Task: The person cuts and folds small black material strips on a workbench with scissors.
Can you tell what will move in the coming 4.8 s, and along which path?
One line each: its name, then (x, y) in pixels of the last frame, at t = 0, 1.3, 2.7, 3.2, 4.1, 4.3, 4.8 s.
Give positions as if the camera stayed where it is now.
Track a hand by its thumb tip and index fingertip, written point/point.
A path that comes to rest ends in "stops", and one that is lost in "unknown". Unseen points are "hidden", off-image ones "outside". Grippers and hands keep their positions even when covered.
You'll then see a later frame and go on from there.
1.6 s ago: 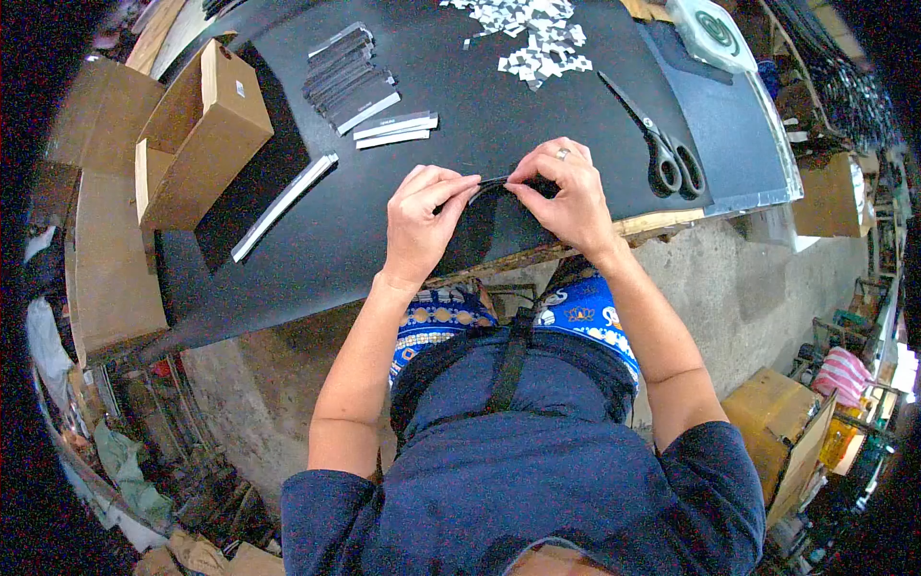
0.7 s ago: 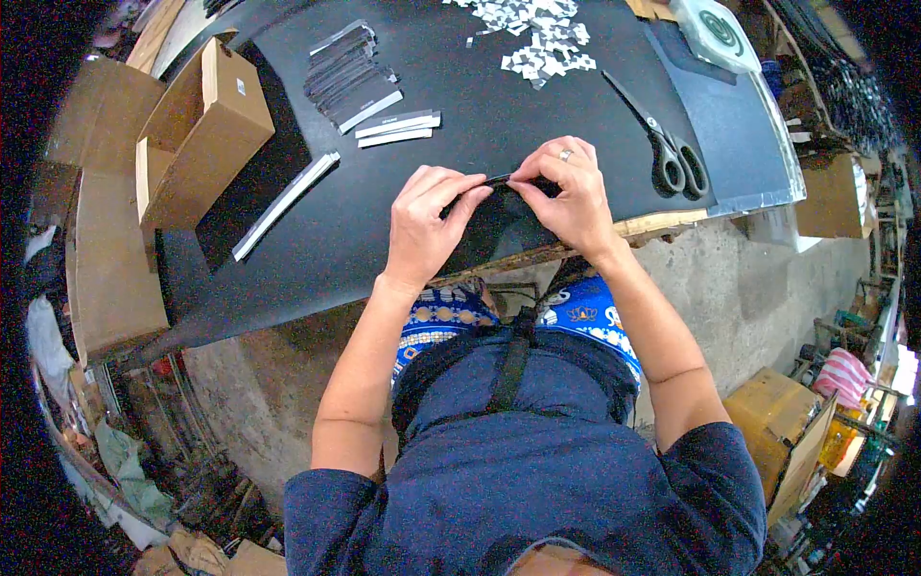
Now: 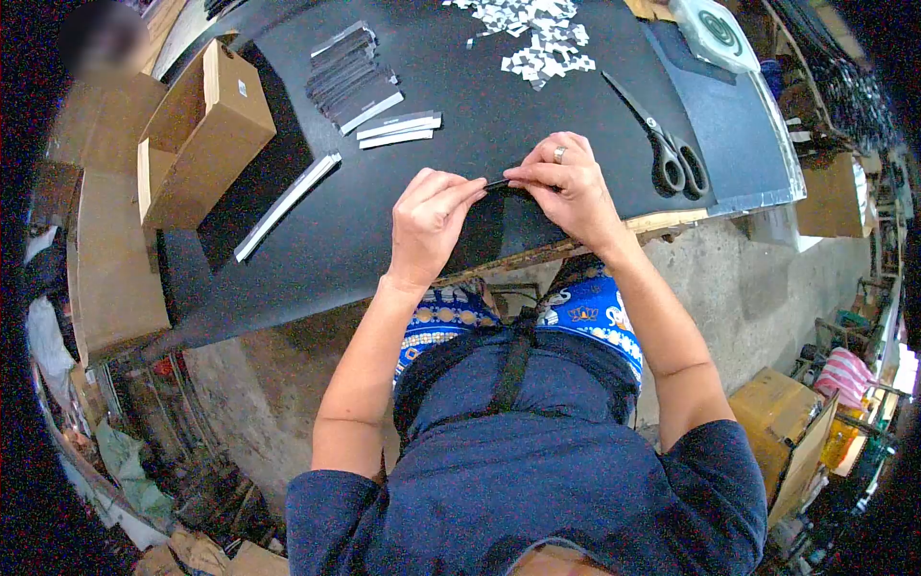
black-handled scissors: (662, 141) (662, 141) (658, 134) (661, 166) (569, 186) stops
bunch of short black-and-white strips: (495, 184) (512, 206) (511, 134) (493, 135) (508, 148) stops
left hand: (477, 196)/(482, 181) (496, 208)/(497, 196) (495, 132)/(497, 129) (478, 132)/(481, 130) (496, 144)/(498, 140) stops
right hand: (525, 183)/(517, 176) (548, 196)/(539, 190) (673, 173)/(680, 141) (662, 195)/(665, 152) (564, 232)/(570, 203) stops

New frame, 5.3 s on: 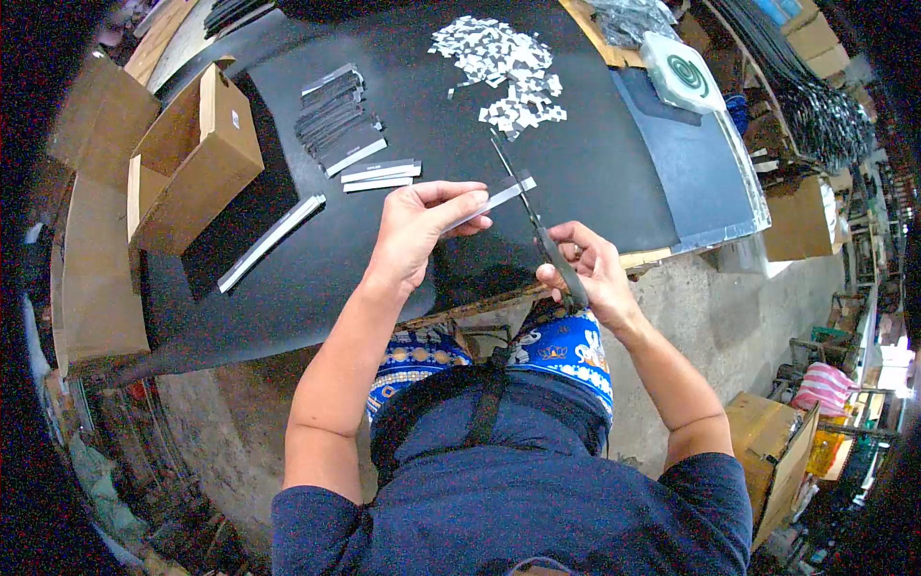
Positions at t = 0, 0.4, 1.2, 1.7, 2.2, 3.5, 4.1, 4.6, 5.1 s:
black-handled scissors: (540, 229) (544, 228) (568, 210) (592, 198) (580, 230) (562, 267) (573, 247) (629, 190) (622, 157)
bunch of short black-and-white strips: (489, 200) (497, 197) (542, 246) (533, 203) (500, 221) (496, 253) (509, 225) (481, 193) (432, 222)
left hand: (480, 195)/(482, 191) (488, 191)/(489, 188) (537, 246)/(540, 239) (529, 193)/(540, 183) (508, 195)/(516, 200) (522, 236)/(521, 244) (536, 208)/(536, 218) (500, 173)/(504, 184) (428, 196)/(441, 196)
right hand: (535, 273)/(542, 242) (540, 268)/(546, 241) (562, 251)/(571, 210) (561, 233)/(584, 204) (564, 271)/(576, 243) (557, 316)/(570, 283) (563, 280)/(580, 263) (617, 205)/(649, 187) (610, 186)/(628, 154)

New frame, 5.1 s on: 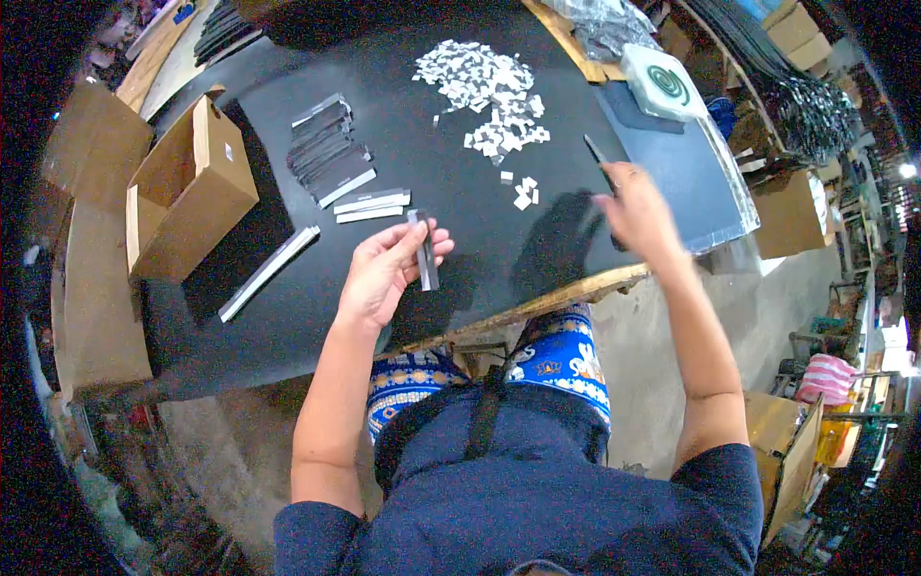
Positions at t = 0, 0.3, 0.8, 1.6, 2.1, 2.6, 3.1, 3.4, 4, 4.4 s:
black-handled scissors: (606, 173) (624, 200) stops
bunch of short black-and-white strips: (423, 251) (407, 262) (404, 243) (434, 251) (389, 242) (375, 266) (385, 264) stops
single short black-and-white strip: hidden hidden hidden (453, 238) (518, 230) stops
left hand: (418, 225)/(431, 225) (394, 237)/(409, 233) (398, 221)/(405, 217) (420, 228)/(423, 228) (365, 239)/(362, 234) (366, 269)/(364, 253) stops
right hand: (594, 204)/(610, 171) (497, 202)/(544, 149) (433, 217)/(447, 206) (458, 254)/(463, 250) (491, 204)/(494, 182) (399, 261)/(387, 248) (366, 201)/(370, 187) (369, 219)/(372, 195) stops

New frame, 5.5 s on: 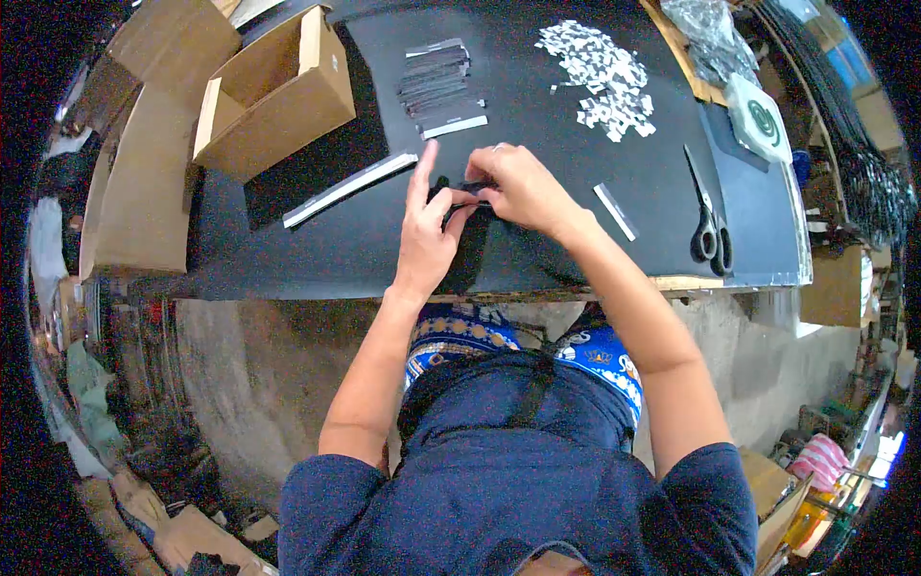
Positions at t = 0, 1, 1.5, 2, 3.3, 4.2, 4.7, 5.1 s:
bunch of short black-and-white strips: (476, 203) (495, 187) (490, 176) (466, 128) hidden hidden hidden hidden
bunch of short black-and-white strips: (472, 187) (499, 181) (494, 172) (467, 125) hidden hidden hidden hidden
left hand: (467, 207)/(467, 198) (473, 192)/(489, 176) (477, 185)/(488, 168) (458, 130)/(459, 117) (380, 165)/(375, 142) (372, 178)/(367, 159) (368, 176)/(364, 155) (358, 175)/(358, 156)
right hand: (487, 187)/(479, 176) (550, 159)/(538, 131) (569, 202)/(563, 195) (560, 206)/(560, 198) (546, 208)/(547, 198) (476, 200)/(473, 180) (502, 205)/(500, 186) (501, 203)/(500, 184)

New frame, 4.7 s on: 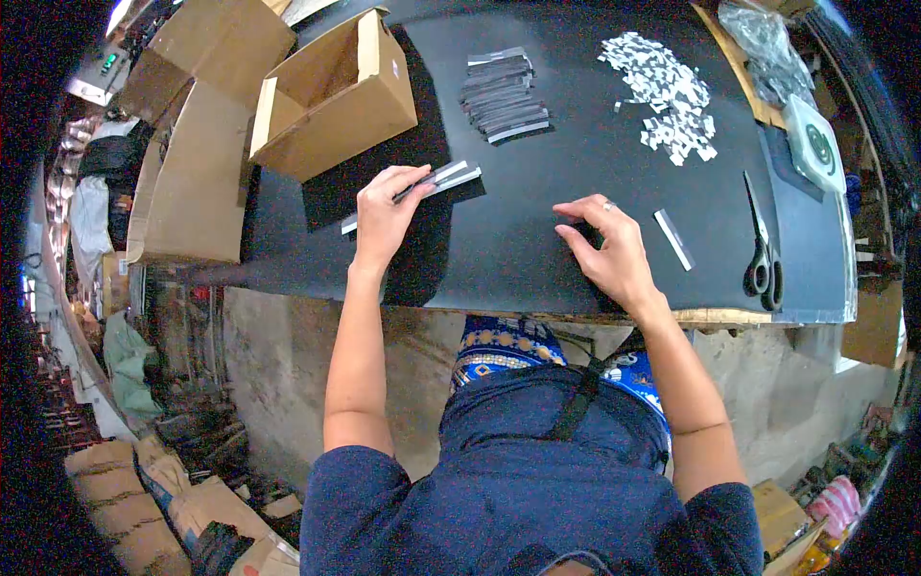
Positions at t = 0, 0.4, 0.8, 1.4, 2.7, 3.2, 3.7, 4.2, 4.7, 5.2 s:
bunch of long black-and-white strips: (406, 190) (403, 188) (527, 223) (572, 247) (562, 250) (542, 252) (544, 254) (552, 251) (549, 244) (561, 247)
left hand: (431, 187)/(426, 166) (421, 188)/(421, 169) (529, 231)/(536, 206) (583, 248)/(593, 237) (583, 252)/(595, 237) (437, 178)/(429, 151) (439, 188)/(433, 172) (545, 253)/(550, 222) (494, 257)/(503, 232) (581, 251)/(590, 233)
right hand: (564, 228)/(563, 209) (564, 227)/(563, 207) (580, 216)/(580, 193) (626, 259)/(648, 207) (637, 259)/(641, 237) (620, 246)/(615, 239) (621, 246)/(616, 239) (618, 249)/(614, 242) (624, 246)/(621, 240) (625, 245)/(620, 239)

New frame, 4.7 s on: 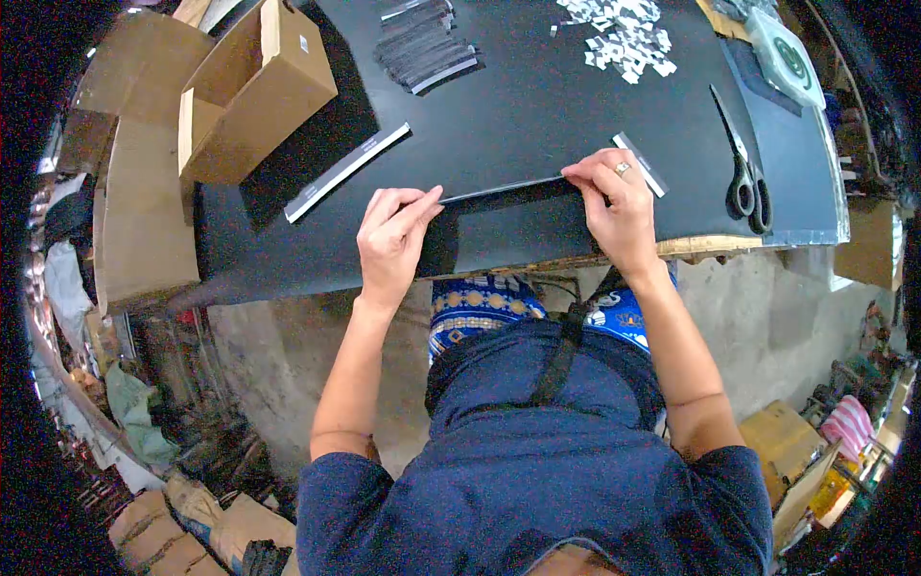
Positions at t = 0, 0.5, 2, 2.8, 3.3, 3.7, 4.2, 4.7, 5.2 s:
bunch of long black-and-white strips: (491, 190) (504, 192) (544, 190) (554, 191) stops
left hand: (437, 216)/(439, 187) (532, 192)/(538, 170) stops
right hand: (581, 179)/(576, 173) (582, 178)/(575, 171) (580, 219)/(588, 181) (596, 220)/(600, 179) (597, 220)/(600, 182) (595, 219)/(599, 183) (596, 219)/(598, 182) (578, 223)/(588, 183) (597, 222)/(600, 186)

